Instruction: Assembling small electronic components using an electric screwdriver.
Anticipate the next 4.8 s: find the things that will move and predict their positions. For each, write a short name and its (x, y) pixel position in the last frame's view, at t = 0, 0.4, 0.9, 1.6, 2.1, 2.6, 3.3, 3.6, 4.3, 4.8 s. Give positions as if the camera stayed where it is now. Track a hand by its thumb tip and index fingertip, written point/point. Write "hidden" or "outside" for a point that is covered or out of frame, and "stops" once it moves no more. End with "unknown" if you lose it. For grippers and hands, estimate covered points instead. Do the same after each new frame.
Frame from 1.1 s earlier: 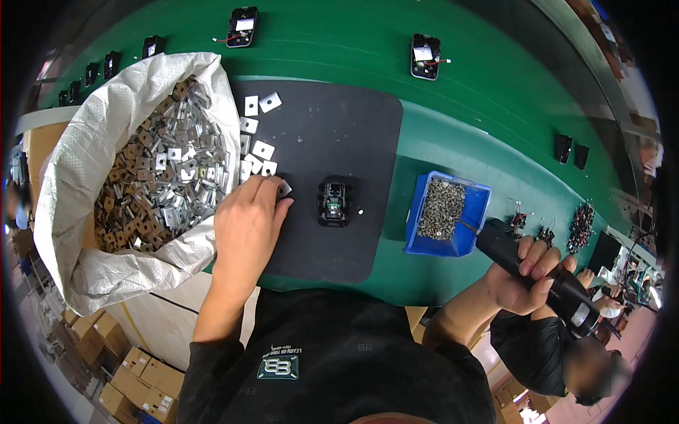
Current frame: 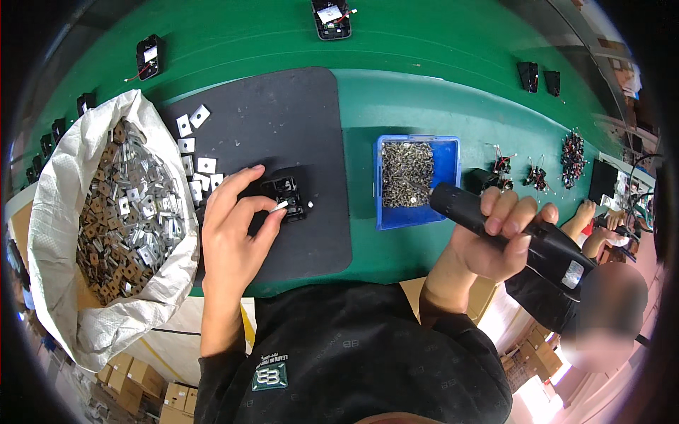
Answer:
black electric screwdriver: (509, 235) (523, 227) (520, 241) (521, 267) (516, 272) (512, 271) (472, 261) (411, 252) (393, 246) (392, 245)
small metal plate with hole: (280, 206) (288, 190) (289, 191) (290, 191) (290, 191) (290, 191) (290, 191) (299, 195) stops
left hand: (275, 214)/(266, 207) (281, 191)/(272, 174) (348, 213)/(351, 184) (391, 228)/(400, 213) (394, 238)/(396, 221) (385, 239)/(389, 224) (296, 230)/(276, 158) (310, 226)/(302, 169) (317, 225)/(309, 171) (317, 224)/(311, 171)
right hand: (523, 243)/(554, 207) (541, 247)/(570, 202) (545, 267)/(575, 220) (557, 311)/(588, 260) (547, 315)/(583, 264) (535, 313)/(572, 264) (494, 312)/(535, 266) (391, 297)/(450, 248) (363, 281)/(417, 241) (368, 281)/(421, 245)

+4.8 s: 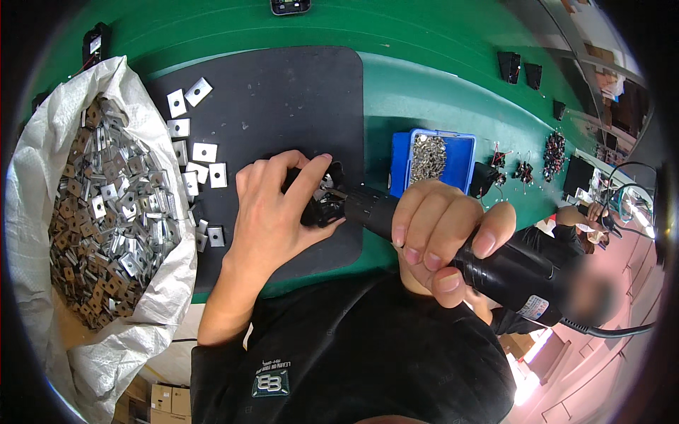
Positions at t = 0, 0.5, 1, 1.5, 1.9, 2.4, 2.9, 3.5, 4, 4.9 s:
black electric screwdriver: (453, 246) (453, 248) (452, 246) (442, 260) (496, 280) (615, 244) (611, 226) (611, 217) (513, 191) (538, 238)
black plastic electronics housing: (320, 193) (321, 193) (321, 193) (318, 194) (324, 195) (399, 95) (404, 50) (406, 14) stops
black plastic electronics housing: (509, 67) (509, 67) (509, 67) (509, 67) (509, 67) (509, 67) (509, 67) (386, 128) (334, 198) (334, 198)
small metal plate with hole: (324, 187) (324, 187) (324, 187) (322, 188) (326, 188) (396, 83) (400, 43) (403, 10) stops
left hand: (326, 217)/(327, 161) (326, 218)/(327, 160) (327, 218)/(327, 163) (321, 222)/(328, 165) (325, 218)/(326, 164) (370, 123)/(390, 43) (446, 48)/outside (348, 151)/(359, 69) (277, 234)/(240, 203) (267, 221)/(270, 204)
right hand: (426, 282)/(484, 246) (425, 283)/(482, 252) (434, 295)/(480, 260) (400, 291)/(442, 276) (456, 315)/(511, 300) (612, 262)/(624, 194) (612, 234)/(609, 184) (603, 239)/(611, 150) (493, 175)/(521, 151) (548, 265)/(575, 224)

